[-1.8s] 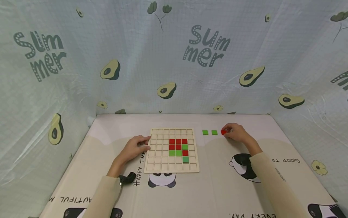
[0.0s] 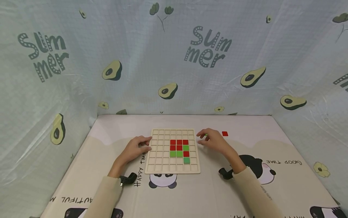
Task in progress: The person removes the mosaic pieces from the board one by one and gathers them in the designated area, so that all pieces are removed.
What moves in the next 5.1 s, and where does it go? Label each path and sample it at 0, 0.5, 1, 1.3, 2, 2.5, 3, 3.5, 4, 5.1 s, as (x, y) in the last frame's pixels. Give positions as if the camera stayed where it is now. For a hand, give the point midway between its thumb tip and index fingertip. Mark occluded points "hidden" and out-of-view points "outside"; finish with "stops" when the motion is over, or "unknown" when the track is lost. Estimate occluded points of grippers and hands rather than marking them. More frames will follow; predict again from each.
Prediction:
right hand: (195, 140) (184, 139) (177, 137) (174, 137) (172, 139) (170, 141) (170, 141) (170, 141) (170, 142) (170, 139)

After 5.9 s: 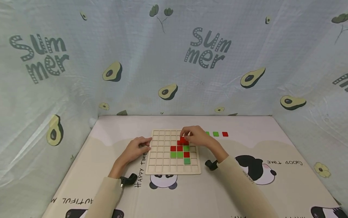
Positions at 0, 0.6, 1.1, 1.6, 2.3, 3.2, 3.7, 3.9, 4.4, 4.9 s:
red square mosaic tile: (183, 140) (200, 138) (215, 136) (230, 136) (235, 135) stops
right hand: (181, 138) (198, 136) (214, 134) (228, 133) (233, 133) stops

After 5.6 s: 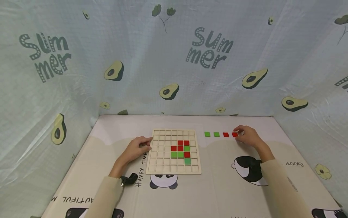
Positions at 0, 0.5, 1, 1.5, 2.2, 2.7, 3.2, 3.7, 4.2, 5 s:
right hand: (232, 134) (223, 133) (205, 140) (188, 144) (179, 142) (178, 143) (177, 142) (177, 142) (177, 141) (182, 141)

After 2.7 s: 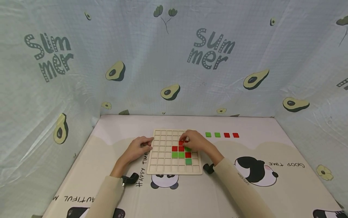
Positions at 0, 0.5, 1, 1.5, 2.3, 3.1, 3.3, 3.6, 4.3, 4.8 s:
red square mosaic tile: (181, 143) (181, 143) (181, 143) (181, 143) (185, 143) (201, 144) (204, 144) (208, 144) (212, 144) (211, 143)
right hand: (179, 143) (178, 142) (178, 142) (178, 141) (183, 141) (199, 143) (202, 143) (206, 143) stops

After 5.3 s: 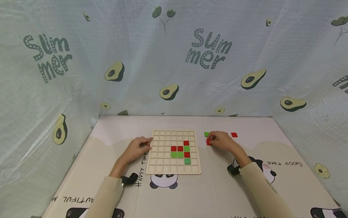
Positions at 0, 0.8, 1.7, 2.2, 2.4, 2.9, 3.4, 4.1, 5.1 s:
right hand: (206, 142) (207, 143) (208, 141) (200, 141) (195, 141) (185, 141) stops

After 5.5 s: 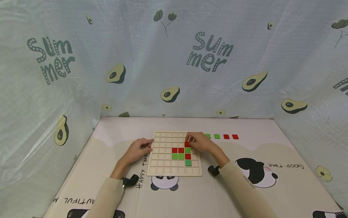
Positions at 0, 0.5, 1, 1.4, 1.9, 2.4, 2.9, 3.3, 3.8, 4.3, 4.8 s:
red square mosaic tile: (187, 144) (189, 143) (198, 142) (206, 142) (218, 140) (220, 143) stops
right hand: (185, 142) (187, 142) (196, 141) (205, 141) (217, 139) (219, 142) (217, 145) stops

